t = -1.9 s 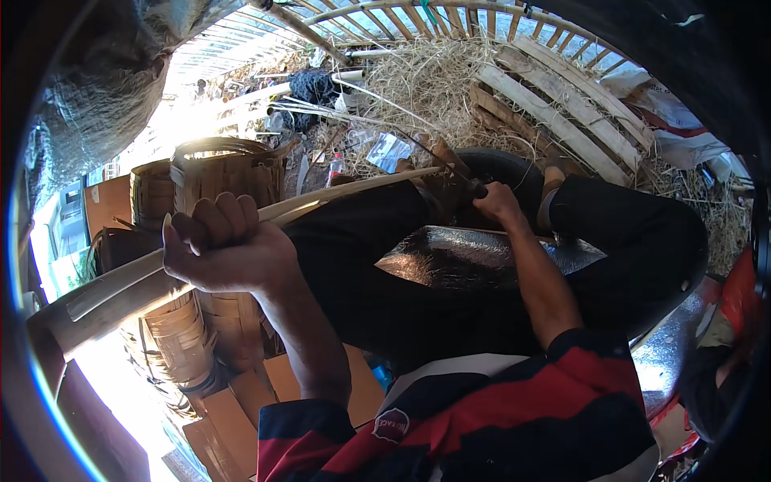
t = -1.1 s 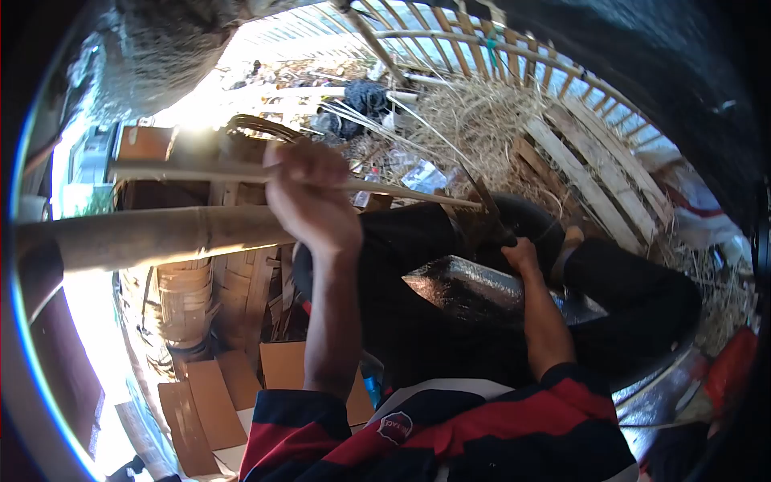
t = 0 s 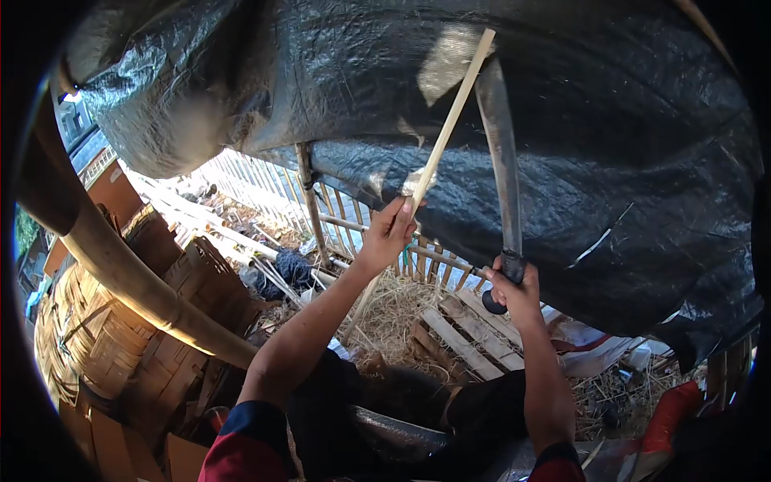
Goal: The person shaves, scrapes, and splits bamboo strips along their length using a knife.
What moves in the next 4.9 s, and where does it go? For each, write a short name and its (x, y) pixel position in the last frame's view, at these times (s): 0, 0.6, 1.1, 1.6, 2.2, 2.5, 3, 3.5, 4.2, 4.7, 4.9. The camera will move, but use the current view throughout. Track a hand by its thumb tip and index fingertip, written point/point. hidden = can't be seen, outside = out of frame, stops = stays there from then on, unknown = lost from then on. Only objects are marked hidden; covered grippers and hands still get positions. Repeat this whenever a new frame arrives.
thin bamboo strip: (418, 195) (433, 222) (423, 222) (433, 228) (440, 226) (436, 233) (423, 244) (412, 265) (391, 282) (390, 295) (385, 299)
black-handled machete: (507, 187) (537, 176) (569, 187) (569, 184) (464, 192) (384, 221) (391, 242) (350, 261) (404, 230) (380, 275) (454, 206)
left hand: (410, 206)/(425, 204) (414, 240)/(420, 238) (399, 245)/(400, 231) (401, 249)/(398, 232) (421, 254)/(422, 229) (408, 256)/(418, 256) (397, 273)/(401, 262) (399, 287)/(406, 291) (384, 300)/(387, 296) (381, 314)/(381, 316) (373, 317)/(371, 320)
right hand: (487, 273)/(494, 271) (500, 258)/(508, 261) (513, 251)/(522, 257) (513, 252)/(521, 259) (479, 262)/(489, 262) (454, 283)/(461, 254) (454, 288)/(455, 264) (429, 296)/(434, 277) (471, 275)/(476, 257) (453, 293)/(454, 276) (480, 266)/(492, 263)

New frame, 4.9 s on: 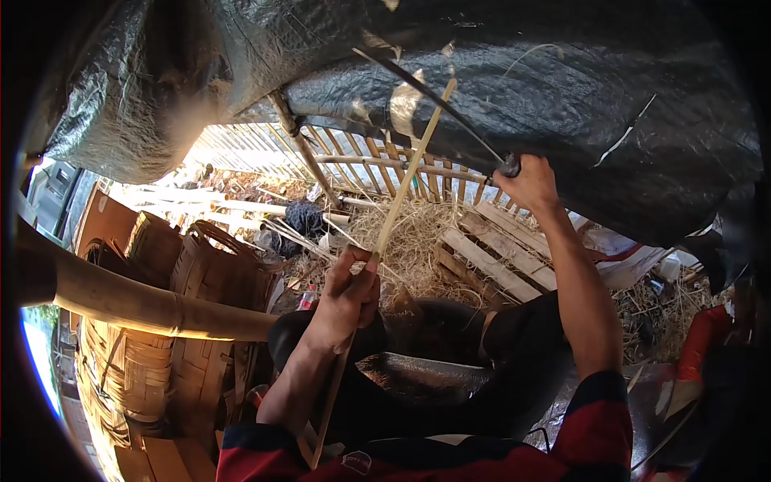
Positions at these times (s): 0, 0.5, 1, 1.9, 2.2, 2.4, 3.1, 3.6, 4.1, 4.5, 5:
thin bamboo strip: (383, 237) (372, 232) (380, 258) (386, 237) (355, 231) (354, 231) (392, 241) (383, 247) (391, 255) (384, 246) (384, 254)
black-handled machete: (449, 111) (372, 201) (368, 241) (440, 169) (531, 102) (541, 94) (479, 120) (449, 136) (477, 126) (436, 155) (475, 127)
left hand: (373, 263)/(372, 267) (365, 257)/(365, 260) (370, 279)/(369, 283) (361, 280)/(364, 281) (335, 288)/(347, 295) (333, 285)/(354, 295) (373, 298)/(373, 298) (368, 298)/(366, 296) (372, 302)/(373, 292) (371, 296)/(369, 283) (368, 298)/(369, 290)
right hand: (495, 176)/(507, 171) (465, 209)/(463, 193) (461, 226)/(454, 207) (499, 199)/(503, 189) (523, 158)/(537, 171) (533, 159)/(538, 162) (493, 173)/(492, 167) (481, 187)/(482, 183) (495, 173)/(492, 172) (470, 204)/(466, 199) (483, 172)/(479, 171)

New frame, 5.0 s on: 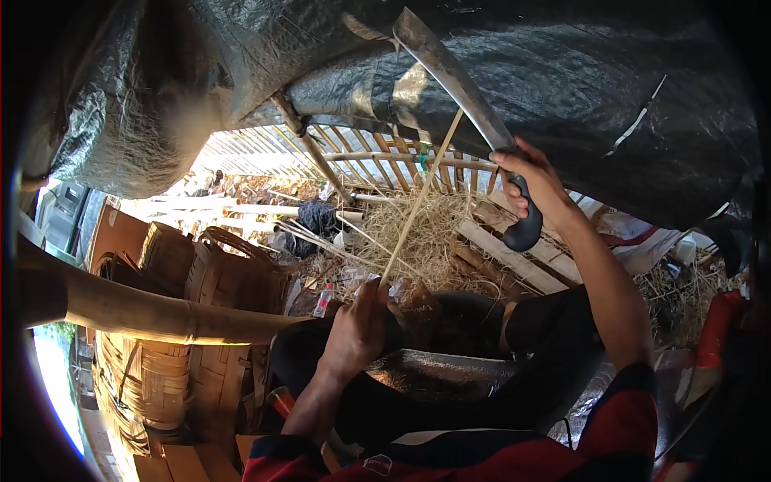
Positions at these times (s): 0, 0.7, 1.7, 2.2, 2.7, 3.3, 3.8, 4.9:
thin bamboo strip: (395, 253) (392, 247) (418, 247) (398, 227) (400, 231) (383, 242) (391, 248) (408, 240)
black-handled machete: (481, 116) (436, 145) (513, 107) (509, 108) (488, 107) (433, 138) (397, 183) (425, 174)
left hand: (381, 299)/(381, 290) (383, 284)/(384, 278) (381, 337)/(391, 324) (373, 283)/(367, 274) (381, 284)/(378, 271) (371, 290)/(364, 286) (381, 291)/(376, 286) (389, 299)/(387, 300)
right hand: (493, 163)/(489, 162) (468, 196)/(466, 196) (518, 138)/(521, 148) (524, 132)/(517, 160) (506, 133)/(490, 159) (465, 159)/(461, 188) (432, 213)/(439, 243) (458, 201)/(461, 211)

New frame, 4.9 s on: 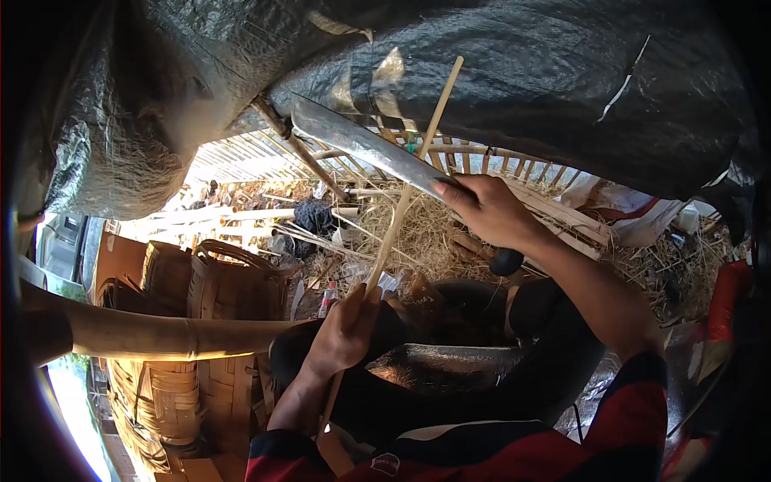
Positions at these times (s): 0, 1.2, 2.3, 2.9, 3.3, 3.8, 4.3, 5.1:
thin bamboo strip: (392, 235) (414, 233) (391, 236) (400, 243) (394, 246) (393, 264) (404, 258) (440, 224)
black-handled machete: (401, 165) (448, 95) (426, 129) (421, 151) (408, 163) (370, 234) (392, 189) (510, 113)
left hand: (377, 299)/(376, 299) (385, 329)/(388, 311) (375, 309)/(368, 304) (380, 307)/(378, 307) (379, 307)/(378, 297) (387, 308)/(384, 296) (390, 309)/(394, 312) (385, 327)/(381, 324)
right hand: (439, 189)/(445, 199) (460, 110)/(455, 144) (452, 151)/(450, 177) (447, 174)/(452, 208) (437, 185)/(442, 214) (407, 246)/(426, 269) (415, 218)/(425, 246) (523, 126)/(518, 163)

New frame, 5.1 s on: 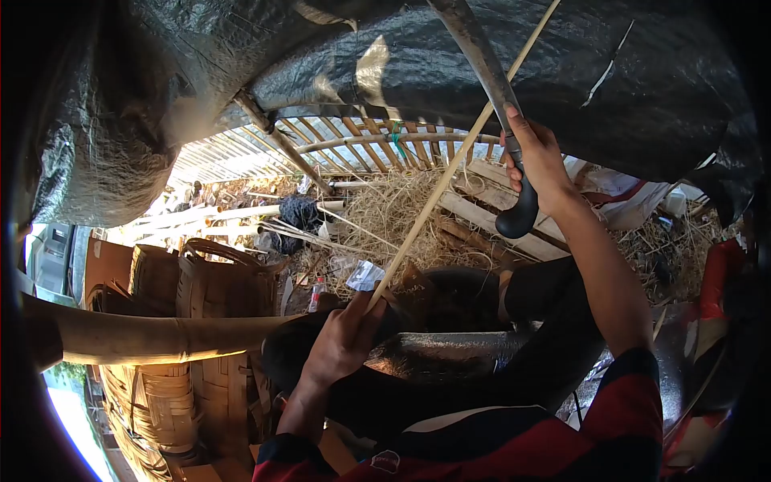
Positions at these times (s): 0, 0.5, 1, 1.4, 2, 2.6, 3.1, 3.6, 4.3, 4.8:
thin bamboo strip: (431, 205) (413, 203) (414, 217) (430, 207) (465, 194) (454, 209) (408, 215) (428, 221) (425, 231) (421, 228)
black-handled machete: (499, 92) (434, 136) (399, 171) (372, 239) (538, 71) (482, 112) (402, 134) (503, 49) (497, 59) (438, 129)
left hand: (381, 313)/(376, 310) (378, 304)/(373, 299) (384, 303)/(379, 298) (386, 302)/(382, 295) (391, 329)/(393, 340) (417, 301)/(428, 293) (389, 276)/(400, 295) (395, 289)/(399, 317) (383, 299)/(378, 335) (387, 288)/(383, 325)
right hand: (512, 104)/(507, 142) (466, 158)/(471, 192) (440, 188)/(442, 216) (420, 245)/(427, 250) (514, 97)/(521, 110) (461, 158)/(476, 167) (458, 188)/(465, 183) (524, 69)/(519, 106) (519, 81)/(516, 116) (479, 152)/(488, 193)

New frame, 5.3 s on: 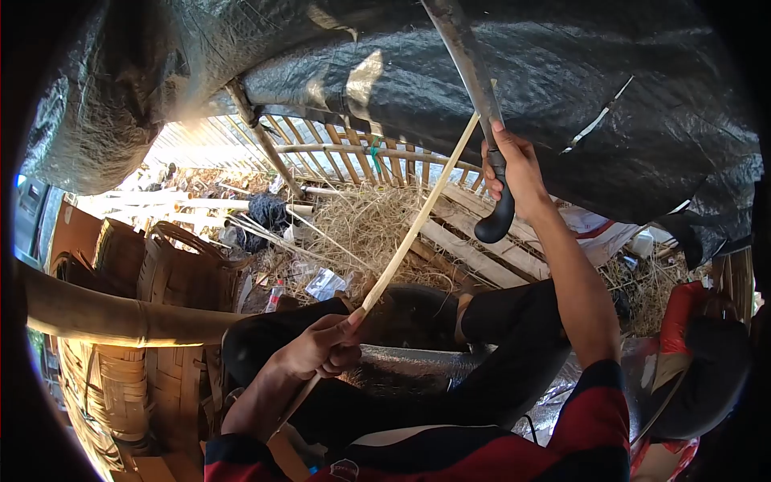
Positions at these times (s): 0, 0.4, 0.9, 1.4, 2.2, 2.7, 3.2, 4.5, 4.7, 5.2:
thin bamboo strip: (401, 252) (378, 244) (389, 256) (392, 258) (356, 236) (399, 242) (387, 250) (411, 225) (428, 214) (427, 195)
black-handled machete: (485, 102) (432, 124) (458, 118) (453, 113) (392, 150) (452, 112) (407, 144) (463, 122) (493, 103) (569, 92)
left hand: (354, 307)/(343, 342) (344, 293)/(340, 330) (351, 303)/(344, 340) (354, 304)/(346, 341) (344, 288)/(351, 311) (367, 305)/(365, 335) (360, 298)/(367, 331) (355, 314)/(360, 334) (369, 310)/(374, 324) (400, 240)/(398, 234)
right hand: (501, 119)/(488, 154) (459, 151)/(461, 186) (475, 138)/(469, 176) (461, 133)/(456, 169) (425, 183)/(429, 222) (468, 132)/(458, 167) (436, 170)/(435, 210) (481, 148)/(476, 184) (507, 130)/(495, 158) (531, 129)/(543, 111)

